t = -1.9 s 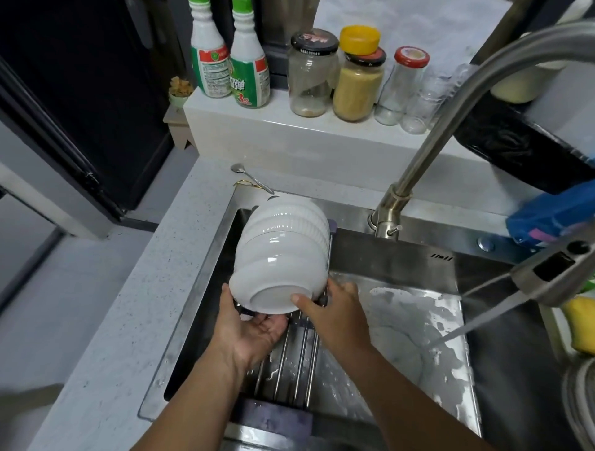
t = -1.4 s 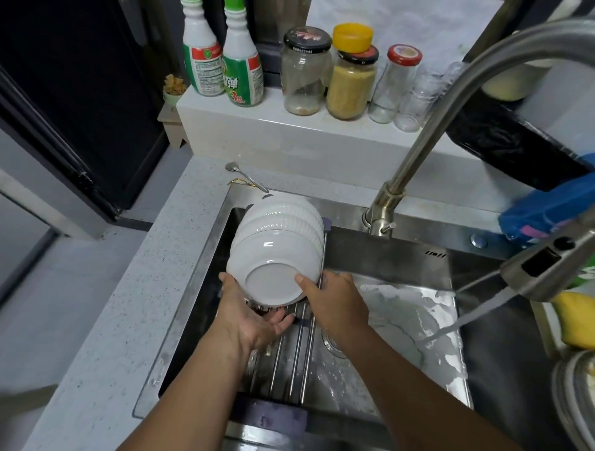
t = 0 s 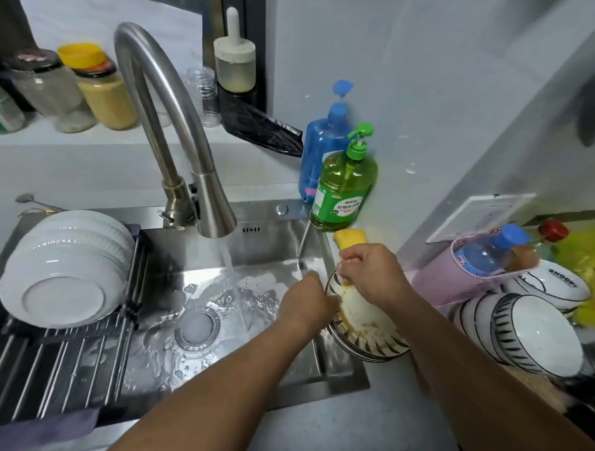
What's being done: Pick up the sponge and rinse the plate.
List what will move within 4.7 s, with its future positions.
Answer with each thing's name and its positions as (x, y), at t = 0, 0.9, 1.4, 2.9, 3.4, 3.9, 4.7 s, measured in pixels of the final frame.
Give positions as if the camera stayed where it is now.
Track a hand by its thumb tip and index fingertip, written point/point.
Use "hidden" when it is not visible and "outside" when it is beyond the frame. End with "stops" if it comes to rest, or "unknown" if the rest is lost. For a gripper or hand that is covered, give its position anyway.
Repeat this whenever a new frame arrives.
blue-striped white plate: (368, 316) (313, 277) (212, 278) (200, 280) (191, 286) (204, 283) (193, 281)
left hand: (337, 295)/(321, 292) (282, 298)/(265, 293) (199, 300)/(207, 275) (168, 261)/(190, 268) (161, 261)/(181, 274) (205, 298)/(199, 284) (207, 304)/(191, 283)
right hand: (341, 265)/(341, 254) (303, 233)/(299, 222) (242, 255)/(239, 269) (238, 281)/(242, 285) (233, 308)/(232, 317) (255, 289)/(251, 284) (235, 296)/(230, 306)

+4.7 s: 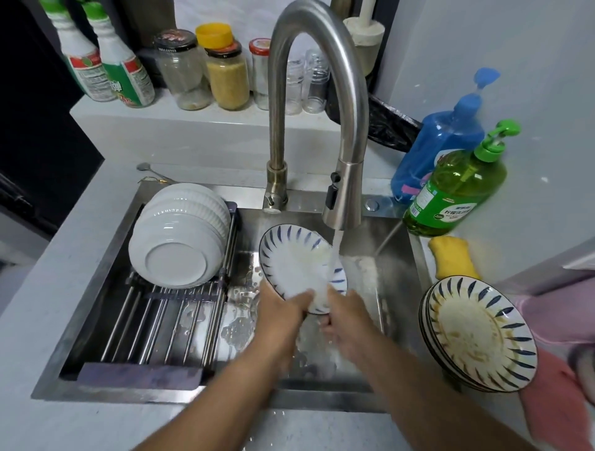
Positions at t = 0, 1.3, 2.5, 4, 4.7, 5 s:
blue-striped white plate: (302, 268) (318, 271) (308, 259) (320, 295) (323, 268) (308, 251)
left hand: (310, 293)/(292, 269) (319, 304)/(324, 280) (297, 251)/(303, 247) (329, 247)/(315, 241) (311, 271)/(302, 273) (295, 242)/(320, 256)
right hand: (328, 289)/(321, 297) (337, 233)/(339, 257) (329, 244)/(319, 256) (343, 251)/(333, 275) (360, 241)/(344, 260) (299, 258)/(302, 271)

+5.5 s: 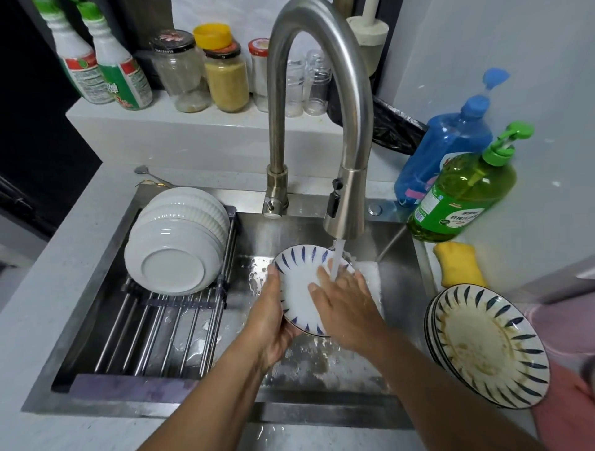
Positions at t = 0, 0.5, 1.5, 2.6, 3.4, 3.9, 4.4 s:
blue-striped white plate: (314, 288) (299, 278) (177, 264) (169, 262) stops
blue-striped white plate: (490, 345) (490, 345) (490, 345) (490, 345) (490, 345) (486, 348) (451, 295)
left hand: (273, 264)/(303, 271) (253, 247)/(283, 262) (129, 251)/(144, 258) (200, 258)/(200, 266) (401, 305)/(408, 301) (440, 301)/(433, 297) (402, 285)/(394, 291)
right hand: (313, 281)/(316, 268) (330, 316)/(323, 290) (191, 261)/(208, 227) (280, 254)/(273, 257) (416, 274)/(406, 270) (456, 271)/(450, 273) (445, 236)/(433, 233)

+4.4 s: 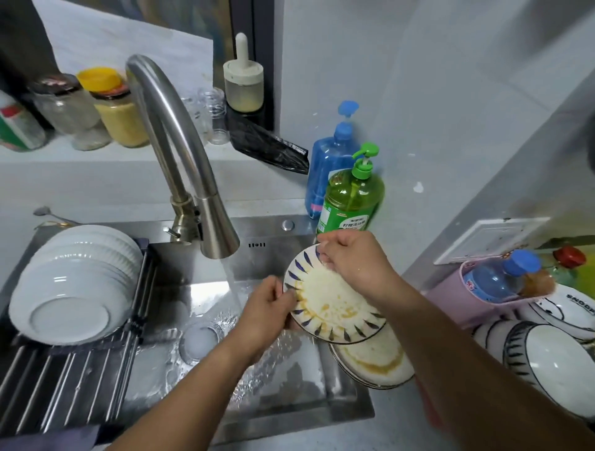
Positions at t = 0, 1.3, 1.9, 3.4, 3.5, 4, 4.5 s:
blue-striped white plate: (335, 295) (213, 293) (209, 303) (219, 312) (221, 315) (213, 311) (206, 304)
left hand: (293, 293)/(283, 299) (217, 333)/(204, 303) (212, 331)/(191, 305) (174, 295)/(198, 300) (170, 294)/(202, 299) (164, 289)/(199, 294) (160, 292)/(193, 306)
right hand: (322, 244)/(314, 242) (231, 316)/(232, 311) (234, 316)/(227, 325) (239, 275)/(246, 273) (222, 283)/(237, 270) (208, 307)/(221, 309) (210, 330)/(206, 326)

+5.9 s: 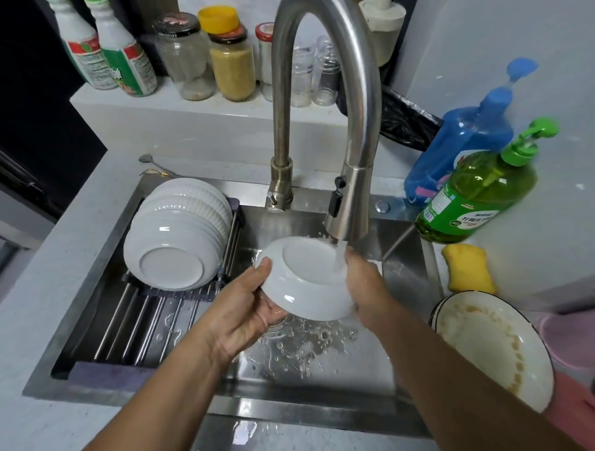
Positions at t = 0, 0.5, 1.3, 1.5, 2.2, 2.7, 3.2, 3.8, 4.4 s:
blue-striped white plate: (308, 277) (308, 277) (314, 289) (318, 287) (314, 284) (314, 283) (306, 297) (305, 264) (321, 291)
left hand: (274, 263)/(289, 262) (322, 316)/(312, 279) (302, 297)/(306, 273) (295, 274)/(288, 266) (283, 236)/(294, 266) (319, 305)/(314, 279) (302, 318)/(306, 286) (285, 252)/(315, 268) (269, 264)/(309, 274)
right hand: (347, 250)/(337, 264) (336, 245)/(322, 263) (326, 243)/(329, 262) (337, 238)/(331, 266) (348, 236)/(339, 262) (341, 242)/(332, 267) (321, 236)/(324, 254) (304, 259)/(305, 266) (287, 281)/(289, 259)

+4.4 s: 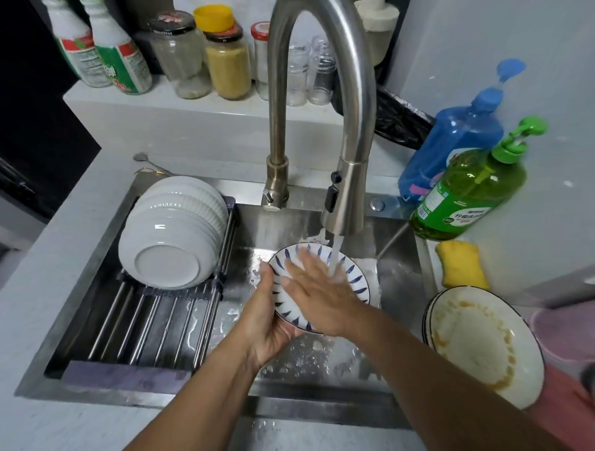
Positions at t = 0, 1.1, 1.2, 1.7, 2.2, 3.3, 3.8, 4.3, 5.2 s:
blue-striped white plate: (318, 287) (156, 248) (150, 251) (161, 263) stops
plain white plate with dark rim: (485, 346) (485, 346) (485, 346) (485, 346) (485, 346) (485, 346) (485, 346) (461, 344) (346, 273)
left hand: (266, 262)/(306, 272) (114, 245)/(118, 245) (111, 245)/(112, 251) (128, 253)/(121, 264) (128, 250)/(120, 260) (313, 291)/(315, 283) (447, 319)/(425, 332) (437, 305)/(430, 310) (295, 260)/(315, 264)
right hand: (283, 278)/(285, 256) (185, 232)/(172, 211) (180, 233)/(170, 212) (169, 244)/(181, 225) (168, 249)/(182, 228) (346, 255)/(335, 256) (409, 259)/(400, 269) (433, 254)/(431, 258) (308, 276)/(296, 253)

